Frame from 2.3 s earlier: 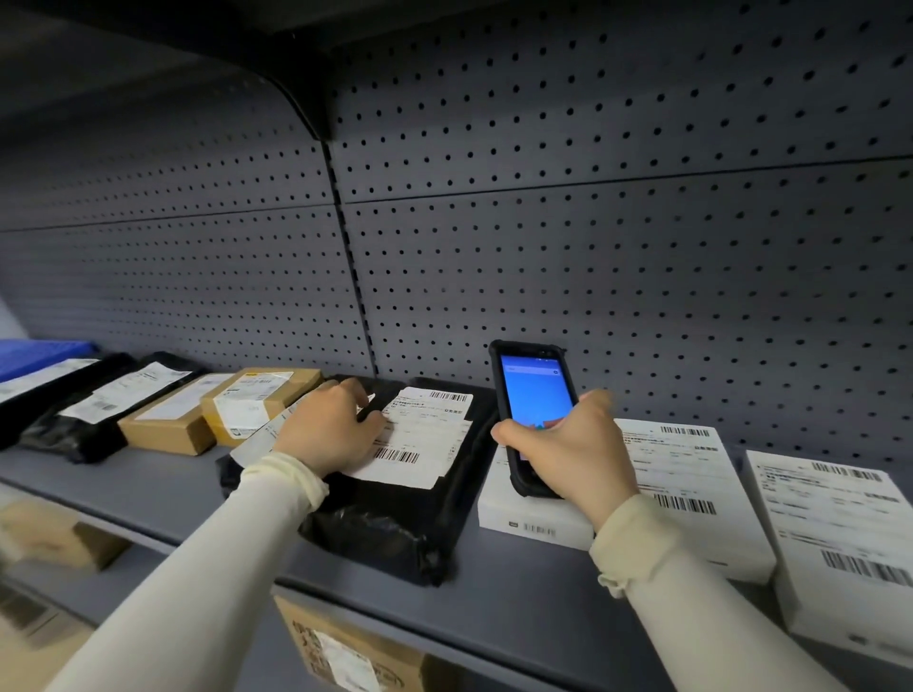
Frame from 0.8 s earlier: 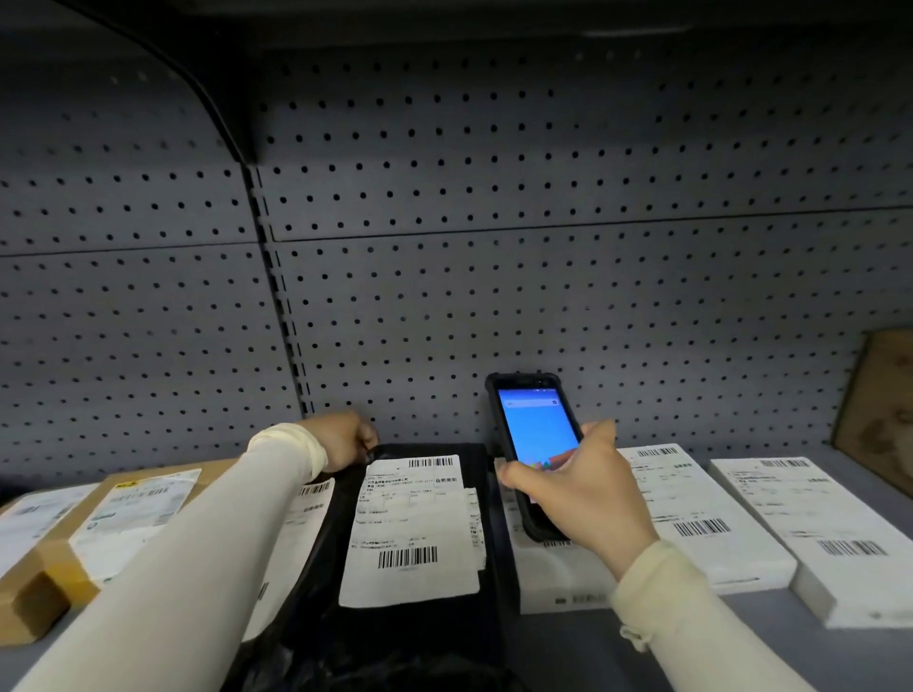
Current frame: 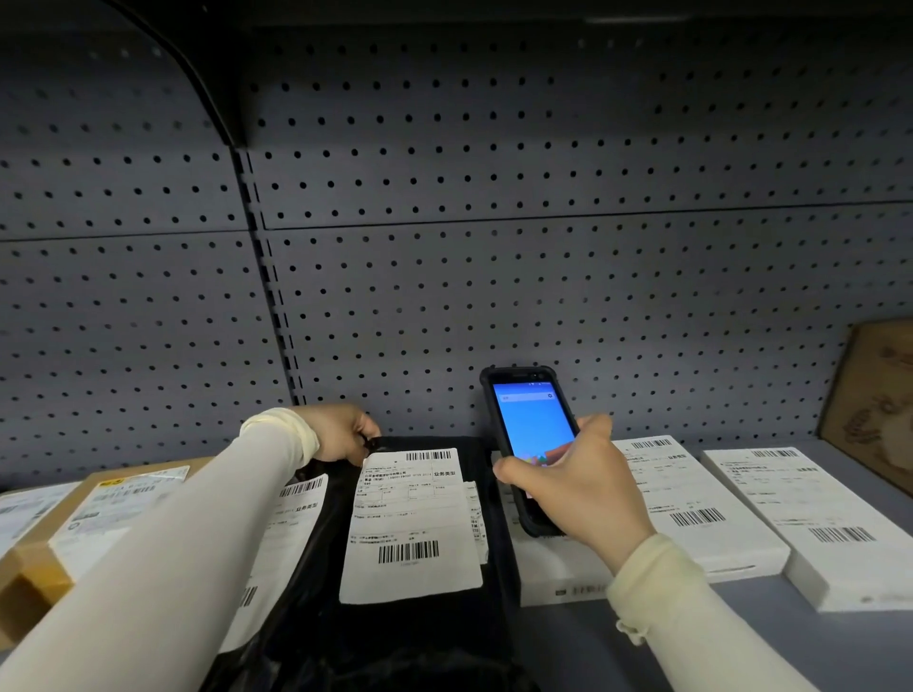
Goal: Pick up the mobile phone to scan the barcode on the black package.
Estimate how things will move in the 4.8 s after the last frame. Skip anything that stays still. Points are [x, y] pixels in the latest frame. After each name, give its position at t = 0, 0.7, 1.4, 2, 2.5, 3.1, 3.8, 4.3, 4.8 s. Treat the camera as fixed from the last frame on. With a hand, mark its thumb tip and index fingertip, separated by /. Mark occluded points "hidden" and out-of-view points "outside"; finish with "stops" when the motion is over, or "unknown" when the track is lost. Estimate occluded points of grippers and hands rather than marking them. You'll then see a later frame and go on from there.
black mobile phone: [536, 441] [539, 446] [553, 450] [544, 454] [560, 481] [586, 523] [615, 570] [628, 563] [643, 555]
flat black package with white label: [417, 554] [445, 526] [453, 532] [428, 487] [441, 464] [484, 504] [537, 535] [544, 521] [543, 510]
left hand: [369, 472]/[379, 470] [360, 403]/[364, 408] [376, 395]/[378, 406] [342, 333]/[346, 346] [322, 301]/[332, 314] [338, 303]/[342, 324] [368, 303]/[377, 323] [376, 303]/[389, 316] [380, 303]/[391, 317]
right hand: [505, 460]/[565, 431] [510, 467]/[573, 434] [523, 473]/[583, 439] [509, 484]/[572, 443] [523, 518]/[582, 465] [546, 569]/[605, 503] [582, 634]/[642, 546] [596, 620]/[642, 537] [608, 600]/[654, 531]

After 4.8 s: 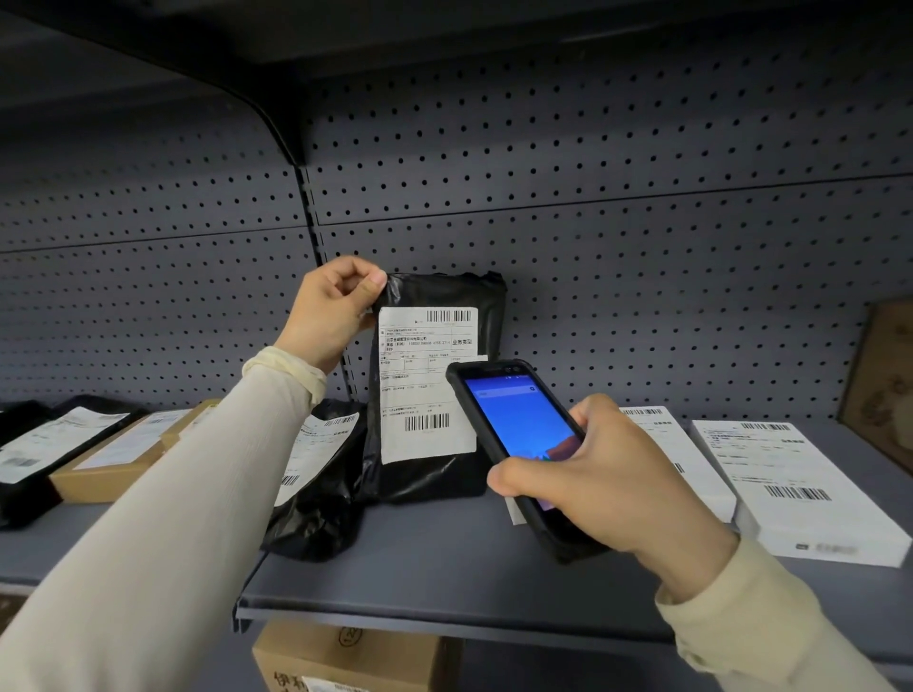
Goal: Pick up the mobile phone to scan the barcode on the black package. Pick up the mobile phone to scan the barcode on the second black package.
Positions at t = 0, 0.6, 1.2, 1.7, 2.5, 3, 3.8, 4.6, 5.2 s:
black mobile phone: [531, 447] [530, 445] [518, 425] [517, 400] [518, 376] [508, 378] [436, 378] [418, 389] [376, 396]
flat black package with white label: [431, 388] [434, 391] [430, 382] [425, 373] [430, 449] [427, 468] [396, 483] stops
left hand: [383, 274]/[386, 283] [386, 272]/[390, 283] [383, 271]/[386, 284] [379, 265]/[379, 283] [403, 356]/[404, 370] [413, 386]/[411, 398] [296, 376]/[298, 383] [306, 396]/[322, 406] [315, 404]/[322, 406]
right hand: [492, 466]/[551, 437] [488, 467]/[556, 434] [478, 444]/[542, 415] [483, 419]/[535, 399] [482, 393]/[537, 377] [476, 397]/[527, 379] [403, 396]/[455, 374] [387, 411]/[441, 375] [345, 414]/[404, 379]

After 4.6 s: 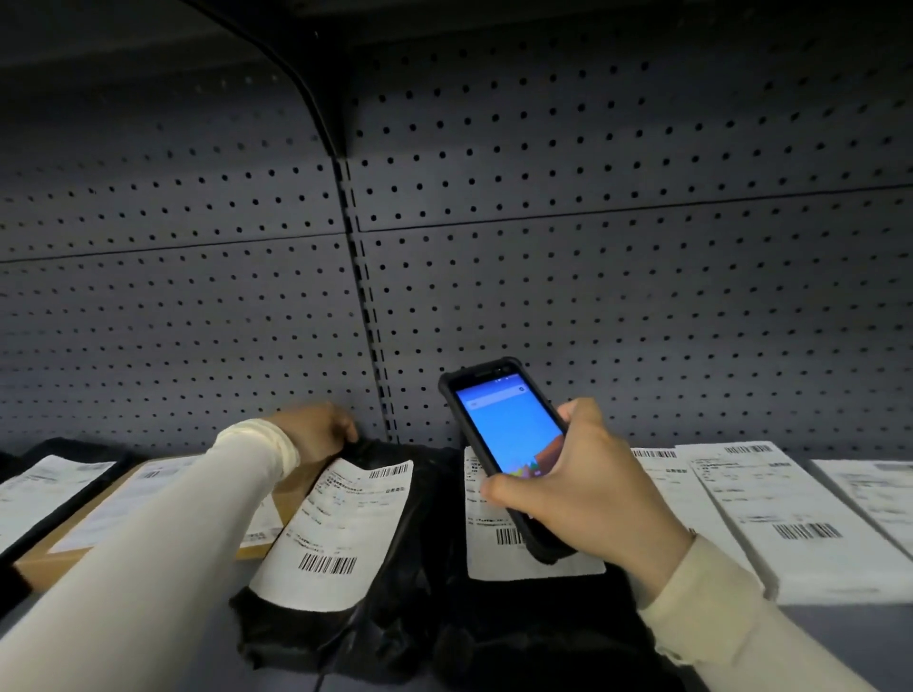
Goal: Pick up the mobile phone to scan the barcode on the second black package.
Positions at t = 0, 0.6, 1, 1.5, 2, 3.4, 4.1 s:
black mobile phone: [519, 448] [471, 462] [460, 460] [462, 454] [466, 461] [389, 543] [389, 556]
crumpled black package with white label: [347, 554] [347, 554] [336, 547] [336, 500] [359, 513] [180, 521] [167, 540]
left hand: [340, 437]/[360, 448] [348, 444]/[353, 443] [351, 428]/[347, 435] [349, 371]/[352, 376] [354, 375]/[359, 389] [255, 319]/[266, 294] [267, 306]/[274, 297]
right hand: [484, 479]/[545, 426] [430, 487]/[506, 438] [425, 485]/[496, 439] [427, 479]/[498, 425] [432, 490]/[504, 430] [337, 594]/[429, 502] [328, 604]/[427, 537]

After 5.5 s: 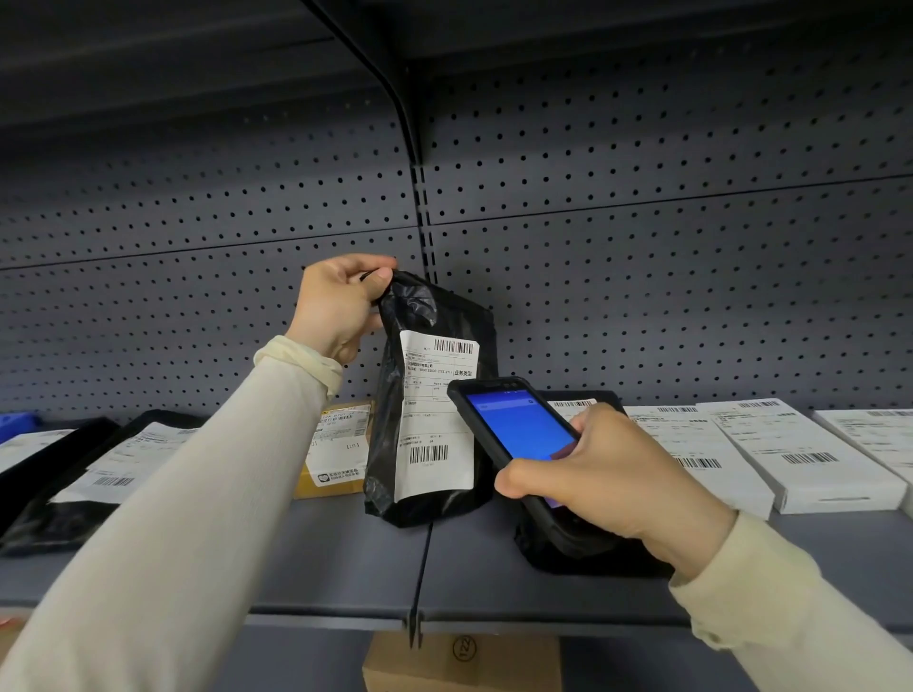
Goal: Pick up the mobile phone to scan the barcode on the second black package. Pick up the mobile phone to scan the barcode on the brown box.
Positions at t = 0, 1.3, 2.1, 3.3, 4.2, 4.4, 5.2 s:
black mobile phone: [529, 451] [526, 393] [526, 371] [517, 381] [462, 403] [440, 403] [410, 407]
crumpled black package with white label: [432, 402] [430, 392] [452, 451] [437, 482] [412, 488] stops
brown box with yellow tape: [337, 449] [337, 449] [337, 449] [337, 449] [337, 449] [337, 449] [335, 421]
left hand: [383, 273]/[397, 265] [398, 291]/[408, 299] [406, 359]/[415, 371] [447, 392]/[445, 388] [296, 443]/[325, 408] [291, 461]/[330, 423] [302, 465]/[313, 397]
right hand: [493, 475]/[551, 457] [492, 407]/[542, 394] [493, 384]/[543, 370] [485, 394]/[537, 379] [427, 423]/[482, 400] [407, 420]/[462, 403] [374, 429]/[433, 403]

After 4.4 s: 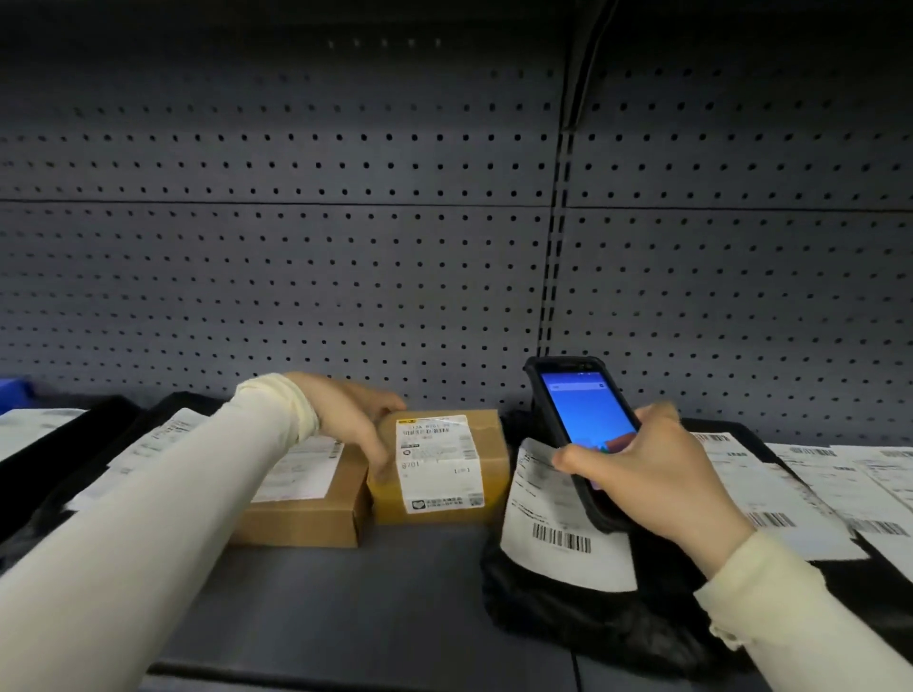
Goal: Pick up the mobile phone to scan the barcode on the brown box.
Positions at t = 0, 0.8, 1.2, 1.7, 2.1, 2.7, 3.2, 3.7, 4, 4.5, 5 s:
black mobile phone: [591, 434] [557, 436] [582, 449] [586, 444] [571, 460] [565, 507] [555, 531] [557, 563] [556, 572] [553, 569] [550, 575]
brown box with yellow tape: [439, 465] [442, 440] [437, 454] [439, 446] [442, 432] [443, 438] [451, 435] stops
left hand: [386, 485]/[414, 433] [401, 492]/[405, 403] [398, 386]/[406, 366] [397, 384]/[399, 392] [382, 376]/[390, 381] [400, 372]/[404, 377] [402, 366]/[412, 359] [386, 375]/[399, 370] [391, 379]/[400, 372] stops
right hand: [552, 452]/[613, 434] [515, 461]/[581, 432] [543, 469]/[610, 442] [550, 469]/[618, 431] [533, 482]/[602, 454] [529, 541]/[592, 498] [520, 577]/[582, 519] [518, 608]/[578, 542] [514, 626]/[581, 561] [513, 622]/[585, 559] [511, 633]/[579, 564]

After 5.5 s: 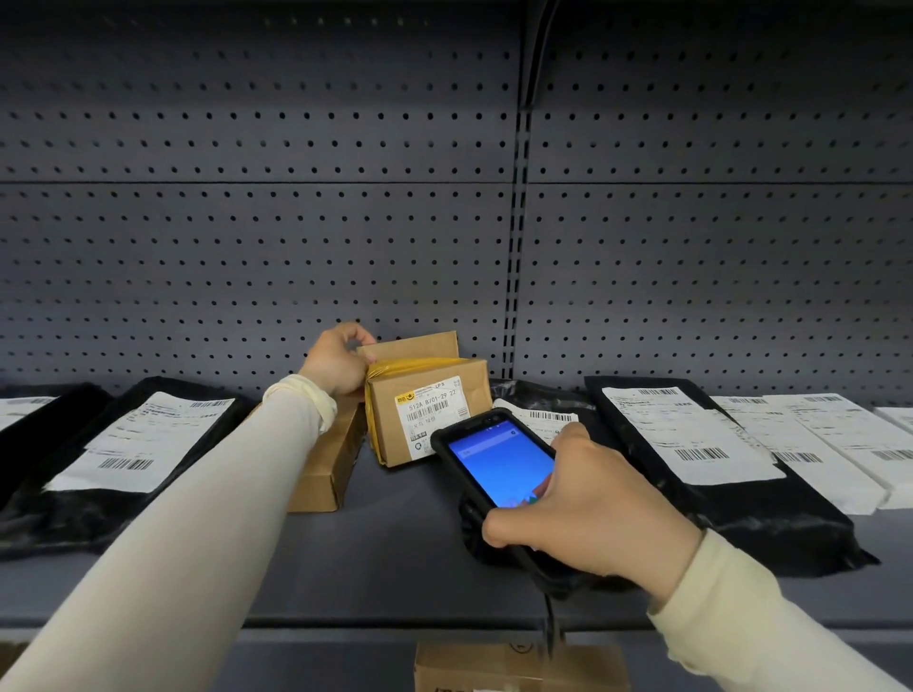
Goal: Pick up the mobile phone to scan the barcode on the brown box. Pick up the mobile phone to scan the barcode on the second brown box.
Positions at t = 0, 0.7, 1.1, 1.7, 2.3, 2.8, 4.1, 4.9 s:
black mobile phone: [514, 484] [483, 414] [490, 373] [519, 357] [509, 362] [484, 339] [400, 340] [406, 343]
brown box with yellow tape: [428, 402] [417, 409] [427, 418] stops
plain brown box with white label: [322, 457] [322, 457] [322, 457] [322, 457] [322, 457] [322, 457] [322, 457] [328, 428]
left hand: [372, 354]/[375, 351] [373, 368]/[383, 365] [378, 379]/[392, 376] [388, 377]/[399, 382] [332, 338]/[336, 344] [268, 375]/[269, 392] [271, 408]/[282, 414] [314, 350]/[315, 384]
right hand: [480, 528]/[539, 473] [451, 437]/[512, 401] [456, 392]/[515, 369] [484, 377]/[544, 351] [478, 382]/[530, 356] [452, 362]/[509, 329] [372, 363]/[432, 321] [376, 364]/[439, 324]

